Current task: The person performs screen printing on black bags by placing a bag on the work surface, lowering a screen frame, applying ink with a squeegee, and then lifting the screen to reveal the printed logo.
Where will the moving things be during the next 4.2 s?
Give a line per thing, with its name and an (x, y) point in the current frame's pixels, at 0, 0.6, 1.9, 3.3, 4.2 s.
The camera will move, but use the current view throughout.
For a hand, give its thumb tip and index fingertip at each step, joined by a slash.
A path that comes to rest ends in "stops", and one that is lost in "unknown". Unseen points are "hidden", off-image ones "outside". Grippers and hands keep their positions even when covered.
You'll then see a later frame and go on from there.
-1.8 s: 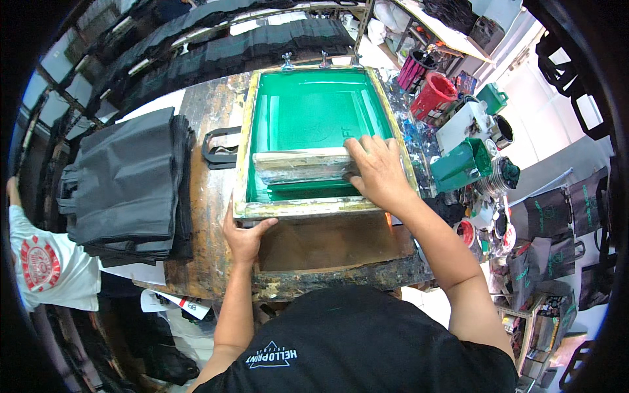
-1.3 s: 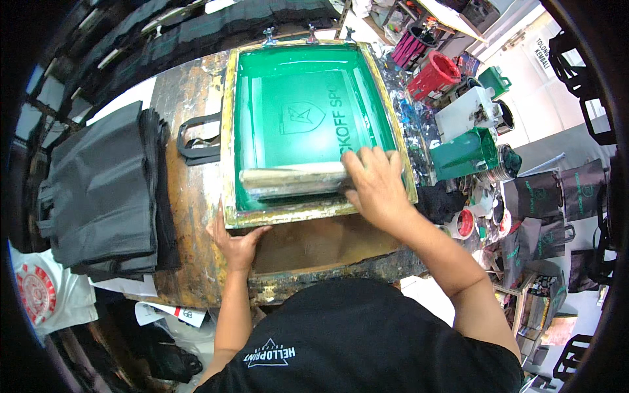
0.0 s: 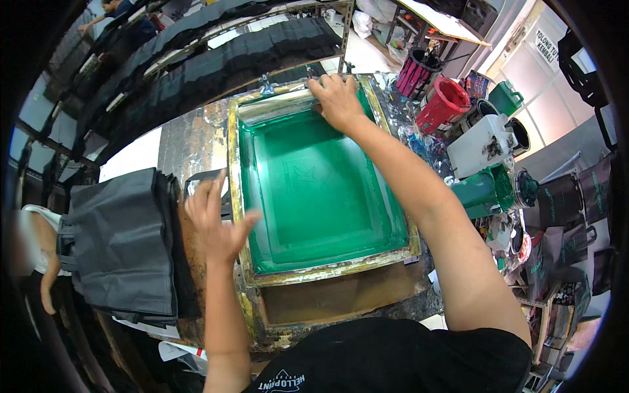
wooden screen frame with green mesh: (316, 185) (316, 185) (316, 185) (304, 164) (299, 113)
wooden squeegee: (293, 103) (298, 102) (326, 249) (307, 232) (267, 48)
left hand: (265, 214)/(222, 173) (281, 114)/(249, 111) (311, 263)/(274, 265) (261, 269)/(212, 249) (287, 251)/(246, 238)
right hand: (319, 101)/(310, 85) (335, 102)/(325, 88) (379, 249)/(372, 230) (359, 237)/(342, 211) (305, 55)/(324, 8)

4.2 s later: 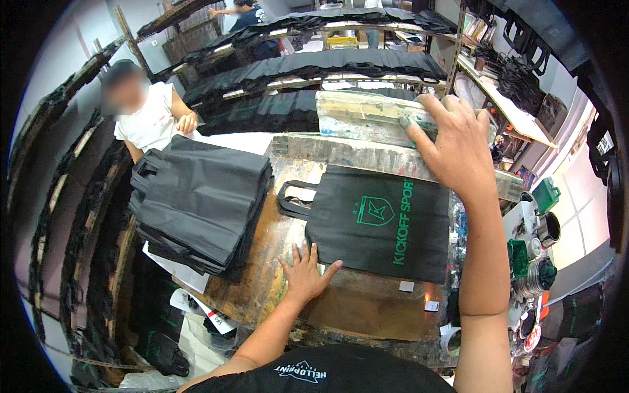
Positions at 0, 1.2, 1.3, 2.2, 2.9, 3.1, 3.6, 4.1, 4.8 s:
wooden screen frame with green mesh: (393, 162) (394, 153) (385, 152) (389, 143) (386, 143) (391, 145) (390, 141) (389, 143) (385, 204)
wooden squeegee: (393, 116) (396, 111) (380, 108) (387, 107) (389, 109) (395, 113) (391, 115) (386, 122) (378, 222)
black tote bag: (378, 222) (195, 192) (130, 153) (130, 153) (130, 153) (130, 153) hidden hidden hidden
black tote bag: (201, 196) (201, 196) (201, 196) (201, 196) (284, 215) (336, 228) (379, 214) (381, 224) (293, 198)
left hand: (339, 265)/(310, 244) (148, 218)/(127, 212) (163, 238)/(151, 232) (215, 240)/(204, 228) (338, 243)/(328, 245) (392, 264)/(383, 245) (386, 260)/(393, 238) (393, 275)/(397, 248) (316, 253)/(300, 227)
right hand: (410, 127)/(425, 103) (409, 124)/(427, 100) (411, 123)/(429, 97) (420, 119)/(432, 94) (405, 114)/(424, 92) (403, 109)/(426, 100) (402, 105)/(425, 96) (399, 109)/(424, 95) (406, 239)/(405, 203)

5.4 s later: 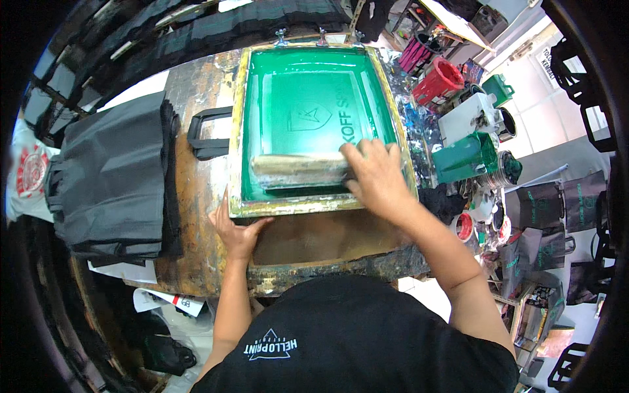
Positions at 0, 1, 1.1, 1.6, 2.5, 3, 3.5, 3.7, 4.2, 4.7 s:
wooden screen frame with green mesh: (314, 123) (321, 126) (321, 126) (321, 126) (321, 126) (321, 126) (321, 126) (321, 126) (319, 126) (334, 104)
wooden squeegee: (316, 170) (302, 53) (302, 54) (295, 59) (310, 102) (321, 183) (324, 195) (321, 196) (323, 194) (331, 128)
left hand: (268, 220)/(229, 191) (268, 229)/(228, 199) (266, 226)/(224, 192) (286, 70)/(263, 43) (301, 109)/(266, 104) (309, 194)/(273, 187) (308, 209)/(278, 200) (305, 211)/(277, 202) (260, 226)/(231, 200) (224, 173)/(197, 151)
right hand: (355, 178)/(347, 150) (327, 60)/(320, 40) (327, 61)/(321, 40) (324, 62)/(315, 49) (349, 109)/(347, 98) (366, 184)/(362, 171) (360, 205)/(361, 179) (356, 206)/(356, 179) (344, 206)/(335, 188) (353, 140)/(356, 99)

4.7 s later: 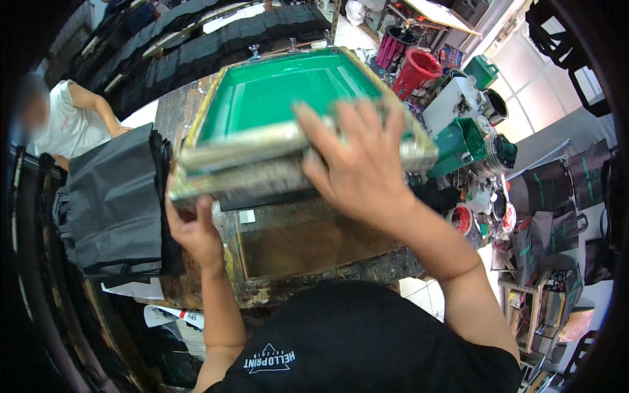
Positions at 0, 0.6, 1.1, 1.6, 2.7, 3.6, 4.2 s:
wooden screen frame with green mesh: (300, 116) (290, 45) (276, 39) (280, 46) (280, 45) (278, 49) (287, 33)
wooden squeegee: (285, 142) outside outside outside (262, 2) (259, 6) outside
black tote bag: (265, 199) (303, 139) (276, 135) (141, 177) (26, 175) stops
black tote bag: (114, 201) (114, 201) (114, 201) (114, 201) (114, 201) (145, 193) (274, 132)
left hand: (204, 195)/(181, 177) (242, 195)/(209, 179) (183, 149)/(176, 134) (89, 192)/(85, 178) (140, 249)/(121, 236) (176, 218)/(172, 208) (319, 186)/(305, 158)
right hand: (311, 150)/(303, 109) outside outside outside (281, 0)/outside (273, 3)/outside outside

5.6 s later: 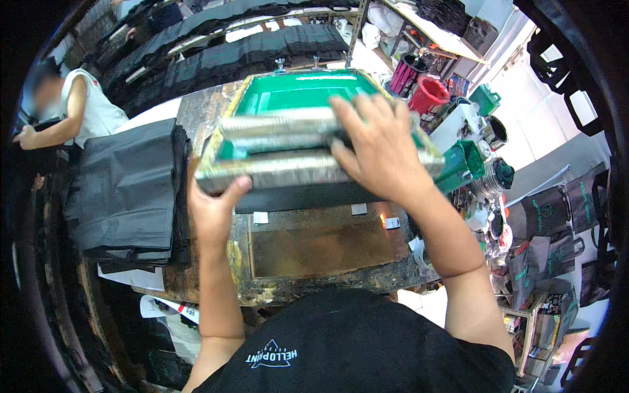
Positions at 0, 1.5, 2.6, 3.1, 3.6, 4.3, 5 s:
wooden screen frame with green mesh: (314, 123) (314, 157) (321, 145) (321, 145) (321, 145) (321, 145) (316, 136)
wooden squeegee: (307, 128) (296, 83) (306, 91) (313, 136) (320, 206) (312, 199) (315, 187)
left hand: (247, 180)/(221, 157) (268, 246)/(234, 223) (295, 98)/(266, 97) (299, 143)/(266, 141) (303, 215)/(271, 207) (298, 222)/(269, 180) (261, 227)/(228, 207)
right hand: (338, 145)/(338, 103) (319, 84)/(309, 70) (334, 99)/(335, 89) (350, 141)/(345, 130) (364, 210)/(357, 196) (334, 209)/(322, 189) (334, 198)/(325, 176)

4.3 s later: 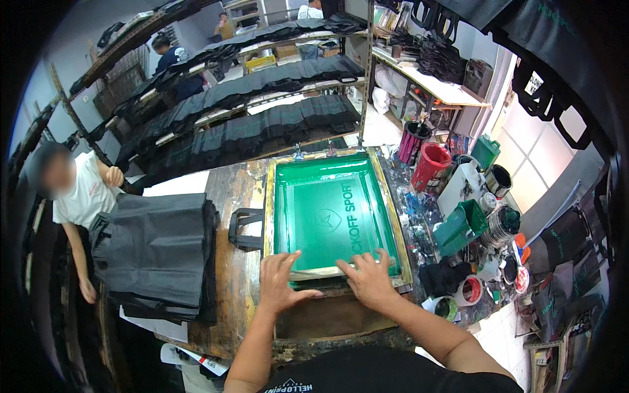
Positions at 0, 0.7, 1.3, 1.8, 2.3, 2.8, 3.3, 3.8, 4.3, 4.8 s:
wooden screen frame with green mesh: (329, 218) (330, 216) (332, 186) (327, 169) (331, 161) (326, 166) (319, 150) (320, 150) (322, 146) (322, 143)
wooden squeegee: (329, 271) (331, 261) (314, 153) (310, 131) (316, 125) (307, 128) (306, 114) (310, 119) (302, 110) (311, 109)
black tote bag: (247, 229) (247, 229) (247, 229) (330, 232) (309, 222) (186, 251) (90, 392) stops
black tote bag: (152, 248) (152, 248) (152, 248) (152, 248) (152, 248) (152, 248) (152, 248) (152, 248) (159, 249) (195, 236)
left hand: (317, 292)/(290, 255) (283, 295)/(253, 276) (255, 239)/(218, 223) (273, 270)/(250, 259) (216, 212)/(215, 200) (106, 254)/(102, 244) (230, 325)/(214, 313) (184, 291)/(174, 279) (191, 288)/(178, 276) (233, 257)/(225, 265)
right hand: (350, 279)/(338, 262) (348, 269)/(339, 252) (304, 159)/(330, 137) (298, 129)/(326, 110) (298, 126)/(327, 109) (301, 127)/(330, 107) (310, 115)/(337, 96) (317, 115)/(338, 99) (326, 107)/(343, 85) (307, 106)/(331, 85)

